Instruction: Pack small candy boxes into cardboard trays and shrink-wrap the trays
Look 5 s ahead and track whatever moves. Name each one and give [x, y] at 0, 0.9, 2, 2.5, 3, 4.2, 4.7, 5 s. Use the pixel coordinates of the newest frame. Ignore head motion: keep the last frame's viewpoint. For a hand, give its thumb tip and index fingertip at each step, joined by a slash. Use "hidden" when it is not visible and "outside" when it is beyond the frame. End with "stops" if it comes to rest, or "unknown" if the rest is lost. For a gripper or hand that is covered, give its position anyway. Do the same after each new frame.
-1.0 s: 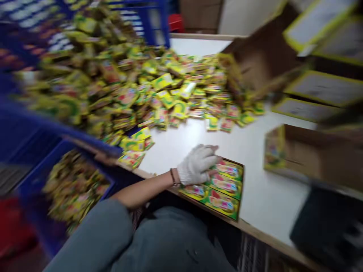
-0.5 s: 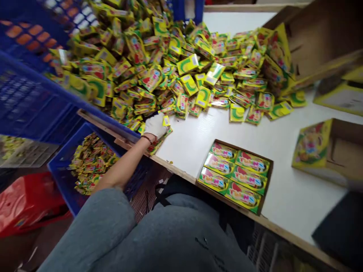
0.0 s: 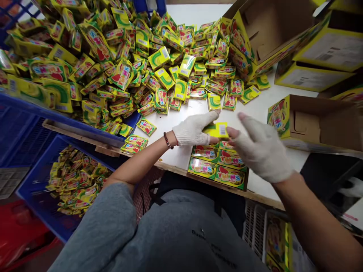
small yellow candy box: [216, 130] [206, 136] [215, 133] [215, 134] hidden hidden hidden hidden
small yellow candy box: hidden [183, 123] [183, 123] [183, 123] [183, 123] [198, 140] [205, 153] hidden
small yellow candy box: [146, 126] [146, 126] [146, 126] [146, 126] [146, 126] [146, 126] [151, 131] [167, 126]
left hand: [219, 140]/[224, 116] [198, 129]/[199, 126] [209, 140]/[214, 138] [208, 154]/[214, 145] [202, 151]/[201, 143] [199, 142]/[203, 140] [148, 134]/[153, 124] [164, 133]/[165, 124]
right hand: [228, 139]/[223, 133] [216, 135]/[212, 132] [223, 134]/[216, 130] [224, 133]/[216, 128] [205, 145]/[199, 142] [203, 150]/[197, 132] [200, 163]/[199, 165] [196, 162]/[199, 166]

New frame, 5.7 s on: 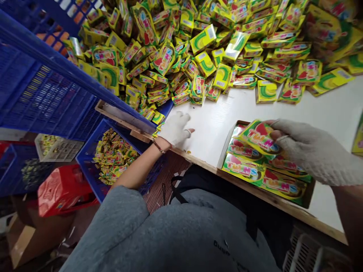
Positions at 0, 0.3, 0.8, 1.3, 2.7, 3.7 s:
cardboard tray of candy boxes: [268, 164] [268, 164] [268, 164] [268, 164] [268, 164] [259, 141]
small yellow candy box: [260, 138] [247, 142] [262, 120] hidden hidden hidden
small yellow candy box: [175, 128] [177, 128] [255, 134] [269, 115] hidden hidden
left hand: [193, 131]/[190, 123] [182, 132]/[177, 120] [252, 130]/[246, 101] [255, 106]/[265, 107] [247, 136]/[257, 118] [249, 172]/[262, 166]
right hand: [267, 135]/[255, 131] [243, 142]/[239, 145] [266, 121]/[256, 113] unknown

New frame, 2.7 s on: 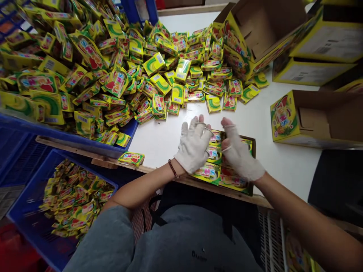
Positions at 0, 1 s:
cardboard tray of candy boxes: [222, 161] [225, 149]
left hand: [209, 145]/[212, 129] [217, 179]/[225, 170]
right hand: [220, 138]/[221, 117] [245, 124]/[239, 122]

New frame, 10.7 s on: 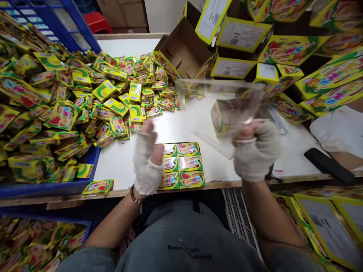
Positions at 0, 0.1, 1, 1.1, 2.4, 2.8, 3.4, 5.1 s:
clear plastic wrap sheet: [218, 113] [205, 116] [204, 138] [204, 138] [204, 140] [216, 129] [179, 166] [179, 163]
left hand: [165, 146]/[154, 120] [182, 152]/[181, 129] [199, 158]/[199, 142] [199, 159]/[199, 142] [198, 157]/[201, 144] [181, 139]/[186, 127] [162, 168]/[163, 170] [202, 171]/[203, 151]
right hand: [229, 127]/[220, 135] [206, 137]/[206, 144] [196, 151]/[195, 155] [196, 150]/[195, 155] [194, 150]/[198, 158] [211, 138]/[214, 147] [218, 138]/[216, 135] [206, 184]/[199, 181]

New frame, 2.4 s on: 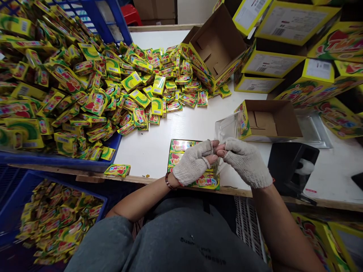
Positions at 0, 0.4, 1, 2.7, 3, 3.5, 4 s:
clear plastic wrap sheet: [229, 140] [244, 129] [194, 163] [194, 160] stops
left hand: [220, 157]/[223, 144] [201, 135]/[209, 124] [177, 162]/[178, 164] [218, 171]/[221, 152] [218, 169]/[220, 149] [217, 169]/[220, 149] [221, 176]/[221, 151]
right hand: [215, 149]/[218, 158] [237, 139]/[239, 149] [242, 140]/[239, 136] [220, 186]/[213, 182] [331, 190]/[318, 190] [305, 201]/[305, 205] [271, 194]/[277, 205]

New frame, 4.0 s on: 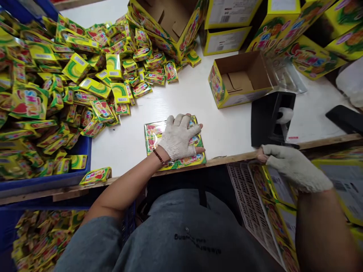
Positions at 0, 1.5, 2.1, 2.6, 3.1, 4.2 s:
cardboard tray of candy boxes: [175, 143] [175, 139] [181, 112] [181, 112] [182, 115] [183, 115]
clear plastic wrap sheet: [175, 143] [174, 138] [179, 111] [180, 111] [181, 114] [183, 115]
left hand: [205, 151]/[200, 126] [174, 175]/[179, 163] [184, 138]/[180, 145] [185, 138]/[182, 144] [182, 142]/[181, 146] [173, 129]/[173, 125]
right hand: [254, 154]/[262, 163] [202, 156]/[194, 140] [294, 142]/[286, 144] unknown

